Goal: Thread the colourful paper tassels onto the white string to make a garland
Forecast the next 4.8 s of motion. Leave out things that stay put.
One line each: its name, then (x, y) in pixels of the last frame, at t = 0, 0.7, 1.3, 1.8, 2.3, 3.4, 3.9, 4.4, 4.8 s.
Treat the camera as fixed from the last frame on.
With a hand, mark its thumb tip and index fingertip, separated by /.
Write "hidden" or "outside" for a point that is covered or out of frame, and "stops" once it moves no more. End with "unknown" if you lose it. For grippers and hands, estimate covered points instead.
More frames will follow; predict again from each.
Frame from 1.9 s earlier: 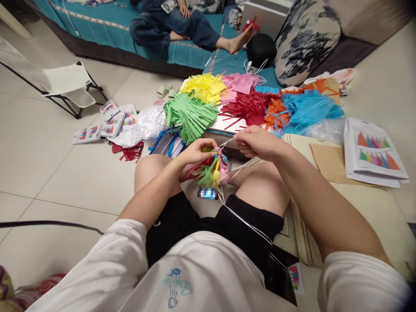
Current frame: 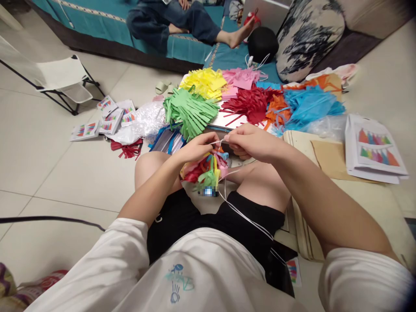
colourful paper tassel garland on white string: (208, 167) (209, 167) (207, 164) (214, 167) (213, 154) (217, 157) (212, 161) (216, 157) (211, 162)
left hand: (213, 150)/(218, 148) (215, 150)/(220, 150) (213, 152)/(216, 153) (220, 143)/(217, 144) (221, 161)/(220, 158) (218, 144)/(222, 142) (216, 142)/(217, 141) (217, 143)/(219, 143) (214, 136)/(218, 138)
right hand: (222, 143)/(239, 144) (225, 137)/(245, 137) (223, 137)/(243, 139) (221, 138)/(239, 139) (224, 134)/(242, 132) (226, 130)/(247, 130) stops

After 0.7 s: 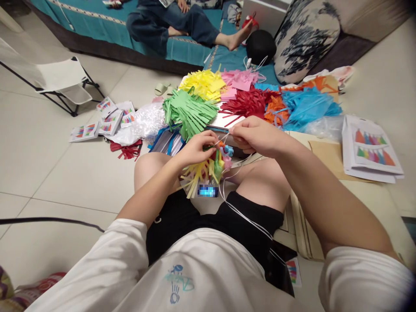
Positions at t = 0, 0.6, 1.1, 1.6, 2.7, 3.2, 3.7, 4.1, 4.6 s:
colourful paper tassel garland on white string: (208, 167) (207, 164) (213, 167) (212, 155) (217, 157) (211, 161) (215, 157) (211, 162) (214, 162)
left hand: (214, 150)/(219, 150) (213, 153)/(215, 153) (219, 144)/(216, 145) (220, 161)/(219, 159) (218, 144)/(221, 143) (215, 143)/(217, 142) (217, 144)/(218, 143) (213, 137)/(217, 138) (215, 145)/(219, 143)
right hand: (224, 137)/(244, 137) (222, 137)/(242, 139) (221, 138)/(238, 139) (223, 134)/(241, 133) (225, 131)/(245, 130) (226, 130)/(247, 130) (224, 129)/(246, 129) stops

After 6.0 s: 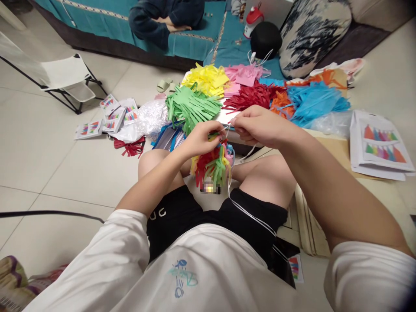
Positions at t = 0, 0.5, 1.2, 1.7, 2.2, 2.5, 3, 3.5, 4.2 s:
colourful paper tassel garland on white string: (213, 163) (210, 158) (213, 158) (210, 160) (210, 155) (207, 154) (214, 165) (209, 157) (208, 159)
left hand: (217, 138)/(224, 138) (222, 138)/(221, 131) (219, 138)/(218, 138) (223, 141)/(221, 138) (215, 135)/(217, 135) (209, 132)/(211, 132) (215, 140)/(221, 140) (215, 141)/(212, 142) (213, 141)/(216, 142)
right hand: (225, 127)/(246, 127) (224, 127)/(242, 125) (223, 127)/(243, 126) (221, 128)/(241, 126) (221, 128)/(240, 127) (222, 129)/(241, 128) (219, 130)/(240, 128) (219, 132)/(237, 132) (215, 136)/(231, 134)

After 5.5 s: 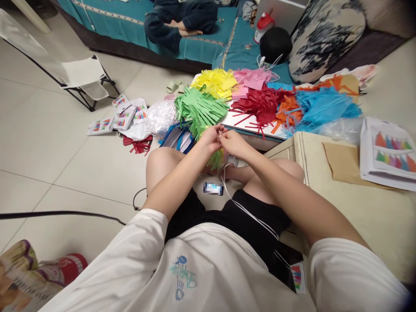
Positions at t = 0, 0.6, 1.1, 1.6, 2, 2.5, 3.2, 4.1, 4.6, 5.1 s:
colourful paper tassel garland on white string: (215, 157) (213, 163) (209, 167) (207, 167) (206, 166) (208, 171) (224, 170) (214, 175) (216, 182) (220, 175)
left hand: (226, 123)/(225, 130) (228, 141)/(230, 134) (227, 139)/(229, 143) (210, 134)/(221, 121) (210, 127)/(221, 121) (217, 120)/(226, 130) (227, 135)/(232, 130) (227, 135)/(238, 158) (211, 122)/(233, 134) (203, 120)/(235, 135)
right hand: (220, 137)/(222, 144) (224, 135)/(227, 140) (227, 130)/(232, 137) (217, 135)/(213, 136) (214, 142)/(215, 148) (216, 146)/(216, 149) (228, 138)/(227, 140) (235, 140)/(237, 146) (225, 150)/(225, 156) (230, 149)/(229, 155)

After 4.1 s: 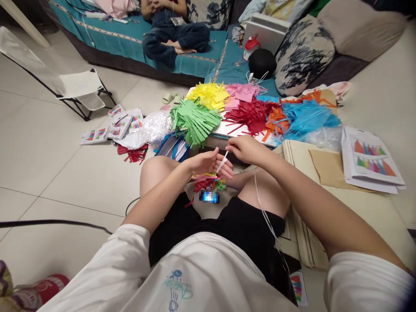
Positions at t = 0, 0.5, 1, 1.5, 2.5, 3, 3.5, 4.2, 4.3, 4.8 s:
colourful paper tassel garland on white string: (208, 183) (210, 189) (214, 182) (204, 193) (205, 193) (211, 184) (212, 187) (209, 174) stops
left hand: (219, 144)/(230, 165) (204, 132)/(225, 143) (196, 130)/(227, 143) (205, 136)/(232, 160) (201, 134)/(233, 156) (201, 134)/(229, 149) (192, 129)/(225, 139) (187, 124)/(219, 137) (183, 122)/(213, 128) (219, 153)/(225, 160)
right hand: (227, 148)/(229, 153) (218, 158)/(218, 163) (223, 157)/(222, 163) (225, 147)/(228, 153) (223, 147)/(227, 152) (220, 158)/(222, 161) (218, 156)/(220, 163) (215, 143)/(220, 151) (213, 148)/(217, 156) (219, 147)/(222, 149)

